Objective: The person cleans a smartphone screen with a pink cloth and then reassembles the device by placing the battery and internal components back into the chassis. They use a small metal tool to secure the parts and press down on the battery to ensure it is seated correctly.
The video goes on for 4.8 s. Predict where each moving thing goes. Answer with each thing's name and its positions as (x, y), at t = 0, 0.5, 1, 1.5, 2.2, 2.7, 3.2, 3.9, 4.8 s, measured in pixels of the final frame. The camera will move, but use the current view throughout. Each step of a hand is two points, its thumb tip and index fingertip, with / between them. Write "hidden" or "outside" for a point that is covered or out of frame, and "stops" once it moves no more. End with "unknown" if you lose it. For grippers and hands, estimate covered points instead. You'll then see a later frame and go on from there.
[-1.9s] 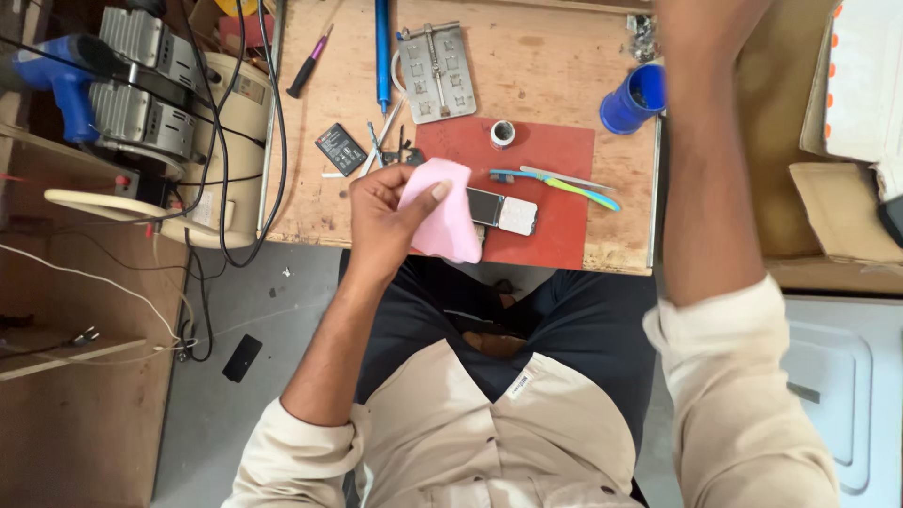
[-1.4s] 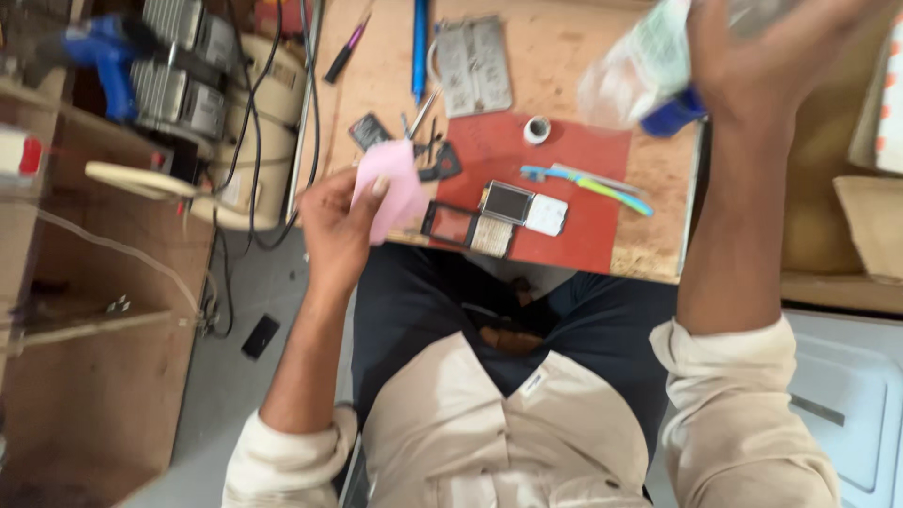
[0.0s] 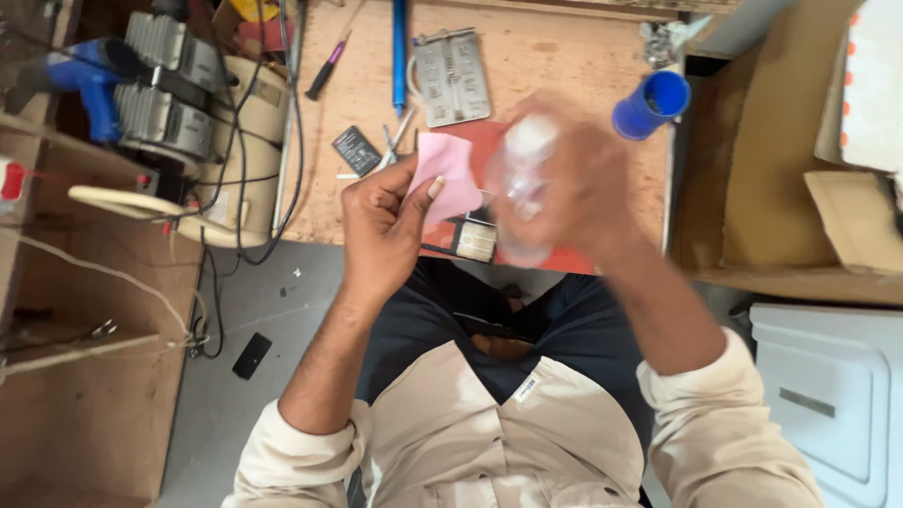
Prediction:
pink cloth: (446, 175) (424, 272) (452, 298) (435, 273) (477, 243) (452, 239) (446, 227) (445, 226) (448, 241)
black phone front housing with keypad: (460, 240) (460, 240) (460, 240) (460, 240) (434, 235) (422, 231) stops
left hand: (440, 186)/(442, 156) (411, 265)/(415, 242) (444, 293)/(448, 269) (430, 264)/(433, 245) (430, 256)/(409, 199) (434, 249)/(411, 197) (436, 245)/(412, 195) (436, 245)/(413, 201) (433, 247)/(410, 194)
right hand: (495, 187)/(522, 116) (671, 24)/outside unknown

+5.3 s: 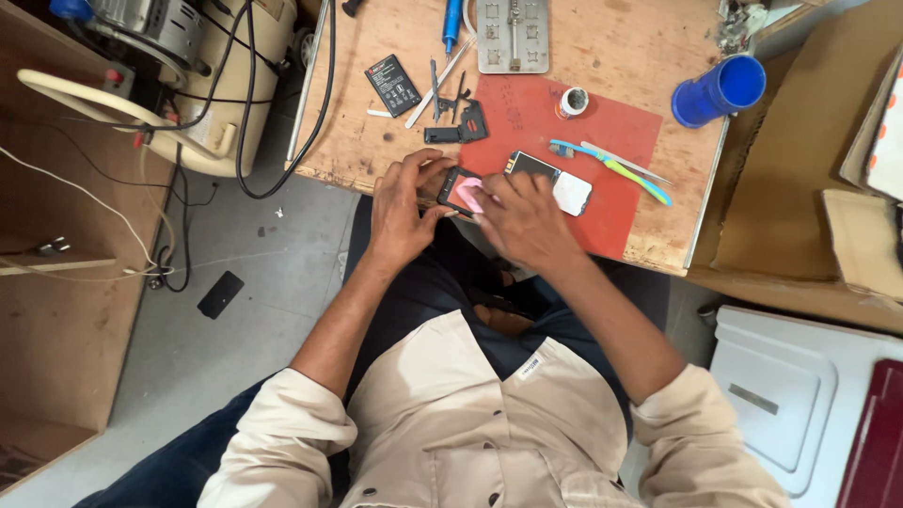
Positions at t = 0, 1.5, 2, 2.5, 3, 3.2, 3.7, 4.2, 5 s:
pink cloth: (470, 193) (477, 208) (473, 220) (535, 214) (661, 139) (668, 144) stops
black phone front housing with keypad: (460, 192) (461, 188) (464, 190) (481, 200) (476, 205) (478, 212) stops
phone circuit board with screen: (552, 182) (552, 182) (552, 182) (552, 182) (552, 182) (546, 182) (579, 161) (512, 199) (491, 214)
left hand: (452, 210)/(436, 154) (447, 206)/(430, 188) (444, 207)/(431, 190) (447, 207)/(428, 188) (443, 213)/(415, 185) (442, 219)/(414, 185) (446, 223)/(418, 191) stops
right hand: (478, 227)/(471, 197) (469, 225)/(472, 189) (474, 224)/(459, 207) (534, 211)/(533, 202) (647, 171)/(675, 129) (543, 209)/(555, 161) (577, 180)/(568, 153) (514, 232)/(509, 198) (488, 249)/(481, 221)

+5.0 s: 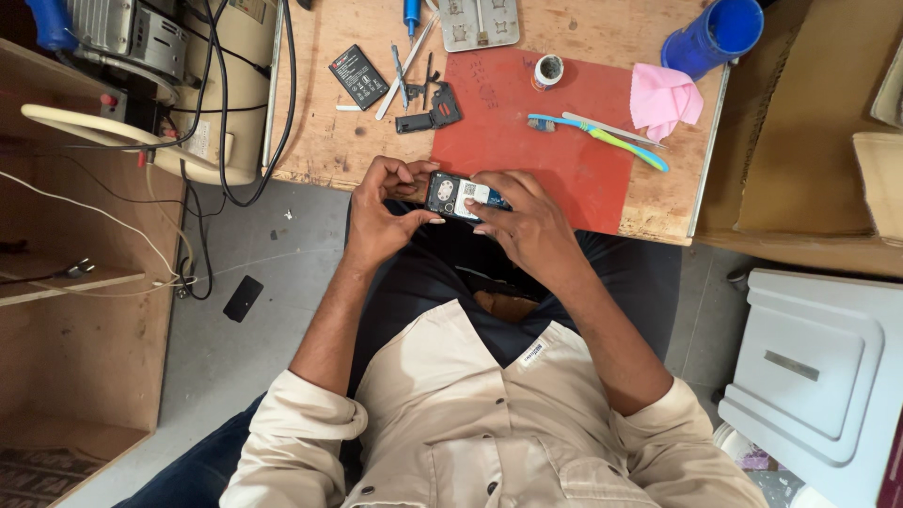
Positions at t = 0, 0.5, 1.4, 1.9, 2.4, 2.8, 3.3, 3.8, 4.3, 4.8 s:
black phone front housing with keypad: (468, 199) (472, 202) (484, 217) (482, 226) (477, 227) (479, 229) (485, 252) (486, 263) (487, 248) (522, 260)
phone circuit board with screen: (470, 198) (475, 203) (489, 228) (488, 236) (486, 237) (489, 245) (493, 255) (498, 264) (498, 252) (504, 251)
left hand: (442, 214)/(405, 183) (438, 210)/(403, 178) (487, 220)/(480, 203) (481, 230)/(478, 207) (477, 229)/(471, 214) (479, 224)/(474, 216) (481, 219)/(482, 216) (492, 231)/(491, 222) (488, 224)/(476, 213) (500, 254)/(509, 245)
right hand: (480, 233)/(468, 206) (502, 204)/(497, 184) (503, 227)/(499, 209) (506, 233)/(504, 214) (503, 230)/(499, 214) (498, 235)/(495, 216) (506, 231)/(502, 209) (506, 233)/(501, 220) (495, 241)/(498, 229) (527, 241)/(532, 236)

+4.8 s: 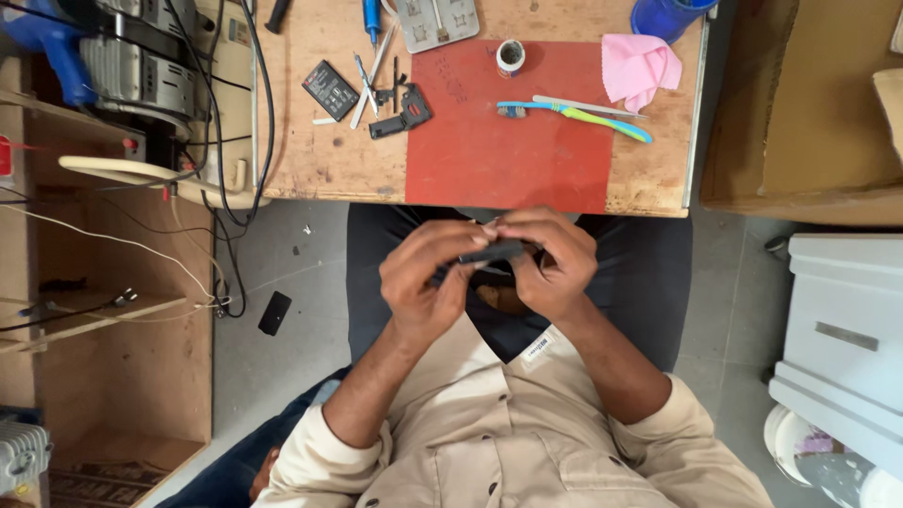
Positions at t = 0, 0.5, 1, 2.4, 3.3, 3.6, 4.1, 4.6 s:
black phone front housing with keypad: (490, 253) (500, 272) (468, 235) (494, 195) (488, 182) stops
phone circuit board with screen: (471, 246) (471, 244) (472, 242) (493, 198) (492, 182) stops
large black plastic cover piece: (415, 107) (415, 107) (415, 107) (415, 107) (461, 134) (477, 170) (454, 183) (452, 182)
left hand: (469, 248)/(473, 239) (491, 265)/(490, 261) (448, 227)/(434, 202) (466, 201)/(466, 171) (449, 146)/(456, 150) (469, 185)/(478, 188) (434, 216)/(419, 162) (450, 213)/(440, 159)
right hand: (501, 232)/(503, 227) (510, 236)/(505, 235) (474, 252)/(480, 228) (507, 199)/(516, 157) (504, 186)/(522, 145) (475, 201)/(481, 153) (473, 205)/(453, 178) (463, 212)/(452, 176)

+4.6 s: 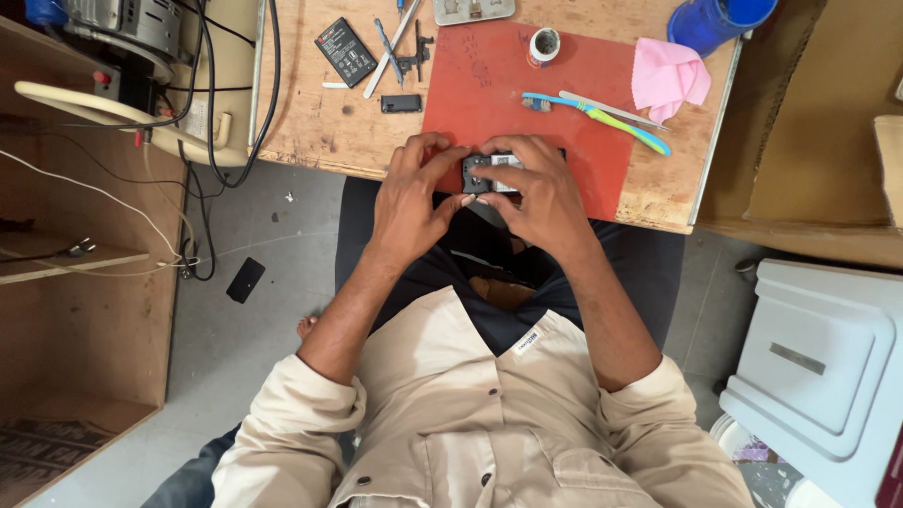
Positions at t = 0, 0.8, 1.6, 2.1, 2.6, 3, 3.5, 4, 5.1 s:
phone circuit board with screen: (505, 172) (505, 172) (505, 168) (490, 190) (522, 179) (518, 182) (507, 163) (522, 159) (522, 159)
large black plastic cover piece: (477, 174) (492, 167) (480, 175) (474, 176) (510, 132) (494, 136) (483, 153) stops
small black rectangular cover piece: (401, 103) (401, 103) (401, 103) (401, 103) (401, 103) (401, 103) (401, 103) (428, 122) (544, 175)
thin silver metal tool: (610, 109) (610, 109) (610, 109) (610, 109) (610, 109) (610, 109) (627, 114) (608, 110) (608, 110)
left hand: (468, 205)/(467, 148) (478, 212)/(454, 155) (476, 208)/(461, 154) (477, 177)/(474, 165) (509, 166)/(485, 167) (503, 166)/(486, 154) (389, 133)/(381, 112) (424, 137)/(415, 124) (529, 191)/(529, 165)
right hand: (483, 206)/(477, 168) (499, 173)/(493, 141) (478, 189)/(482, 154) (491, 191)/(499, 168) (528, 149)/(526, 139) (513, 141)/(511, 121) (494, 148)/(498, 126) (546, 157)/(545, 135) (564, 176)/(570, 142)

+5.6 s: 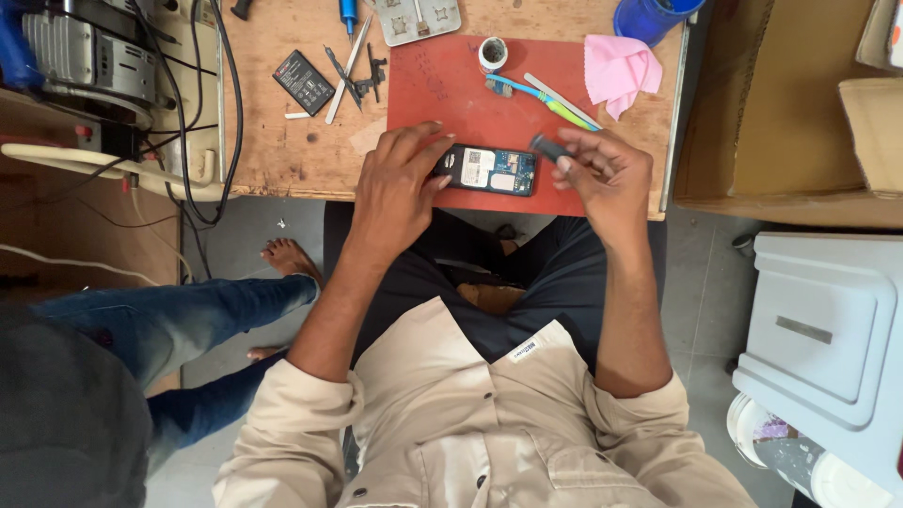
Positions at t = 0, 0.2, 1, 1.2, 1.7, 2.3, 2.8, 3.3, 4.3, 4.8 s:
small black rectangular cover piece: (550, 148) (558, 152) (523, 175) (525, 173) (527, 171) (523, 172) (527, 162) (529, 165) stops
small metal screwdriver with dark attachment: (343, 78) (343, 78) (343, 78) (343, 78) (343, 78) (343, 78) (343, 78) (343, 78) (337, 79) (324, 85)
left hand: (443, 182)/(449, 139) (444, 195)/(448, 145) (459, 213)/(455, 163) (459, 211)/(455, 163) (459, 203)/(455, 159) (462, 186)/(455, 161) (467, 182)/(459, 163) (463, 162)/(465, 161) (365, 105)/(341, 112) (330, 118)/(332, 122)
right hand: (561, 162)/(561, 134) (567, 169)/(565, 138) (531, 165)/(512, 153) (526, 173)/(522, 149) (524, 178)/(525, 143) (514, 186)/(521, 159) (519, 166)/(516, 154) (524, 161)/(511, 149) (524, 160)/(531, 139) (532, 157)/(532, 144)

